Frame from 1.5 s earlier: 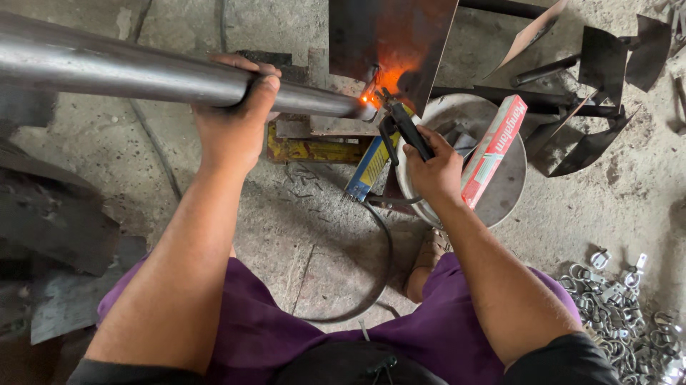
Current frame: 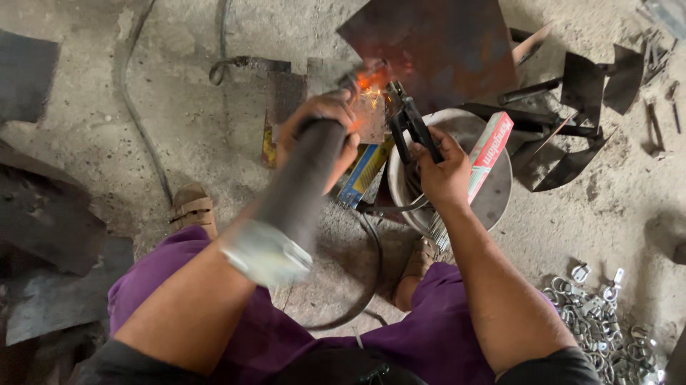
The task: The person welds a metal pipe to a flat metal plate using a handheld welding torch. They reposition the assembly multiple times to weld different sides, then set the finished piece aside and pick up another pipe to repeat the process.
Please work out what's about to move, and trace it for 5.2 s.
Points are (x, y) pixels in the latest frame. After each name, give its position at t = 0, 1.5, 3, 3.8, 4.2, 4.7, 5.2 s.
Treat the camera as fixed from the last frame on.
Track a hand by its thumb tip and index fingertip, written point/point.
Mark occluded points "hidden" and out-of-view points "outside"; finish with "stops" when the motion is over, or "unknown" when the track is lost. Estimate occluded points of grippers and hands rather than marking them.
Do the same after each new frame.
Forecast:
steel pipe with welded plate: (319, 144) (364, 175) (360, 166) stops
black welding electrode holder: (413, 126) (409, 146) (399, 129) (399, 125) (396, 138) (393, 133) (394, 139)
left hand: (358, 129)/(348, 121) (375, 234)/(380, 219) (369, 236)/(369, 219) (363, 238)/(367, 218) (367, 233)/(369, 214) stops
right hand: (417, 146)/(424, 132) (407, 151)/(420, 133) (401, 144)/(412, 130) (401, 146)/(411, 131) (394, 150)/(407, 134) stops

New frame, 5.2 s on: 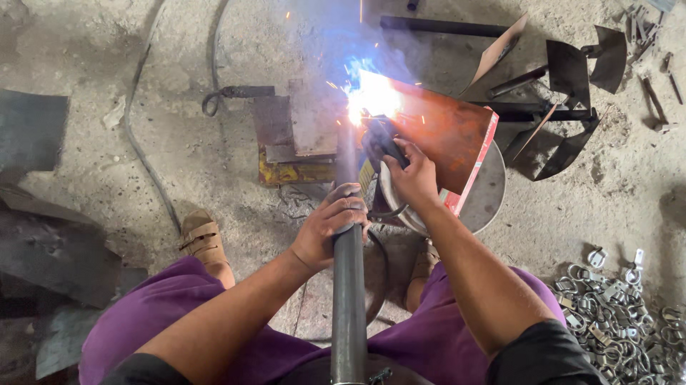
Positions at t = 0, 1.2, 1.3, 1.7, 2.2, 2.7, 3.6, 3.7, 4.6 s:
steel pipe with welded plate: (347, 171) (363, 78) (385, 74) (377, 137) (364, 112) stops
black welding electrode holder: (386, 144) (528, 116) (553, 114) (539, 128) (485, 138) (444, 142) (494, 211) (508, 212) (542, 220)
thin welding rod: hidden hidden hidden hidden hidden hidden hidden (370, 188) (394, 193)
left hand: (365, 237)/(366, 220) (357, 91)/(345, 67) (356, 87)/(351, 50) (369, 101)/(351, 108) (341, 103)/(363, 91) (291, 134)/(262, 81) (344, 214)/(335, 203) (382, 221)/(376, 212) (368, 216)/(366, 204)
right hand: (387, 157)/(396, 141) (592, 140)/(507, 118) (615, 151)/(526, 119) (545, 142)/(516, 123) (472, 157)/(469, 135) (423, 158)/(433, 150) (494, 212)/(479, 210) (509, 212)/(494, 207) (543, 223)/(524, 211)

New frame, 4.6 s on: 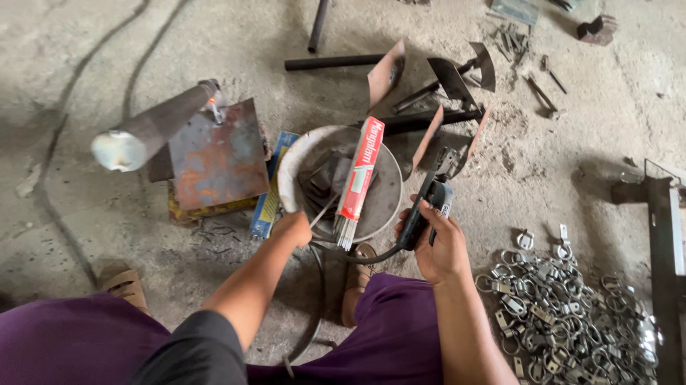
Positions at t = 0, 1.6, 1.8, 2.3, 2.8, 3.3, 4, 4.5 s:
black welding electrode holder: (429, 203) hidden hidden (320, 170) (300, 203) (299, 207) (304, 194) (304, 197)
thin welding rod: (324, 211) (216, 170) (225, 199) (223, 205) (187, 249) (188, 254) (197, 222) (190, 206)
left hand: (301, 237)/(300, 226) (199, 198)/(188, 203) (212, 214)/(199, 212) (199, 230)/(186, 233) (169, 268)/(153, 275) (176, 270)/(160, 276) (162, 247)/(155, 245) (152, 227)/(141, 222)
right hand: (427, 205)/(415, 198) (288, 135)/(292, 134) (283, 140)/(290, 138) (305, 179)/(314, 171) (290, 219)/(300, 205) (287, 224)/(298, 210) (295, 212)/(297, 197) (296, 210)/(296, 200)

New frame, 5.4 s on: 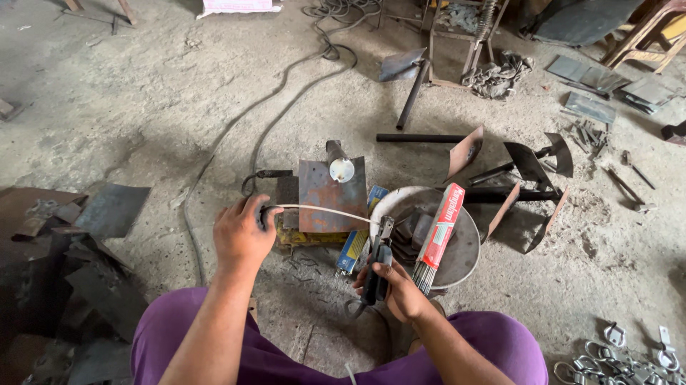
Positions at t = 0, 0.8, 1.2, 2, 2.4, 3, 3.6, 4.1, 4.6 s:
steel pipe with welded plate: (337, 166) (339, 167) (332, 144) (293, 173) (294, 172) (289, 167) stops
black welding electrode holder: (378, 265) (444, 251) (486, 254) (413, 217) (408, 212) (417, 214) (395, 222) stops
thin welding rod: (311, 207) (404, 188) (459, 169) (366, 184) (364, 180) (380, 180) (359, 185) (363, 185) (365, 188)
left hand: (276, 207)/(265, 199) (341, 172)/(351, 155) (347, 122)/(336, 112) (287, 172)/(278, 166) (289, 172)/(281, 168) (287, 166)/(279, 162) (284, 165)/(275, 161) stops
right hand: (377, 264)/(369, 260) (430, 248)/(437, 248) (472, 248)/(484, 247) (390, 242)/(421, 201) (387, 233)/(418, 197) (393, 227)/(416, 207) (377, 239)/(400, 205) stops

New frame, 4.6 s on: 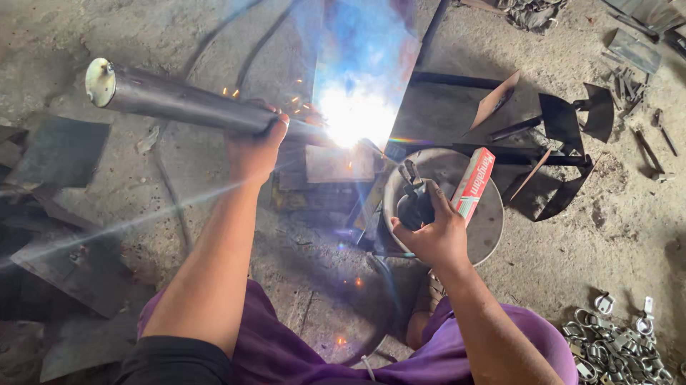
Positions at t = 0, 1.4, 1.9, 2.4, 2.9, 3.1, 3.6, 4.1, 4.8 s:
black welding electrode holder: (418, 199) (414, 199) (412, 201) (410, 200) (408, 198) (417, 198) (411, 199) (403, 202) (422, 199)
left hand: (284, 119)/(270, 111) (280, 118)/(260, 108) (284, 115)/(267, 109) (286, 115)/(270, 109) (281, 113)/(265, 109) (280, 115)/(265, 111) (278, 113)/(261, 108) (272, 114)/(256, 110) (281, 112)/(262, 109)
right hand: (394, 219)/(428, 179) (393, 219)/(414, 187) (391, 220)/(411, 186) (389, 220)/(424, 179) (385, 221)/(421, 180) (388, 216)/(430, 181) (385, 221)/(423, 181) (381, 222)/(419, 182) (389, 214)/(427, 181)

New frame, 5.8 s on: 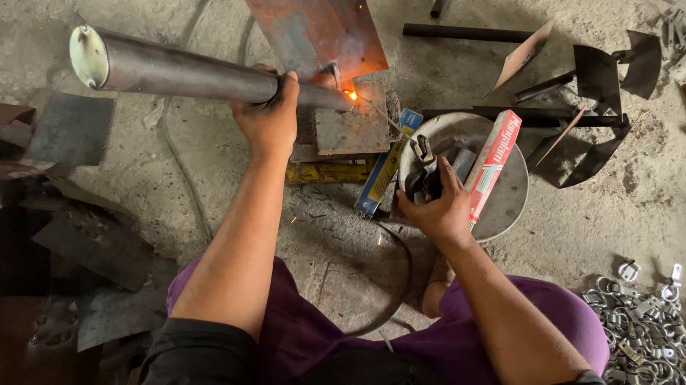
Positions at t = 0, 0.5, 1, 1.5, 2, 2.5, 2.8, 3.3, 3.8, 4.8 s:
black welding electrode holder: (426, 173) (421, 176) (412, 186) stops
thin welding rod: (387, 120) (388, 125) (378, 133) (379, 119) (378, 128) stops
right hand: (400, 193)/(441, 154) (397, 195)/(425, 162) (393, 200)/(421, 161) (403, 195)/(425, 160) (402, 199)/(424, 162) (403, 204)/(419, 169) (403, 200)/(421, 165) (404, 201)/(421, 165) (402, 205)/(420, 170) (398, 199)/(422, 162)

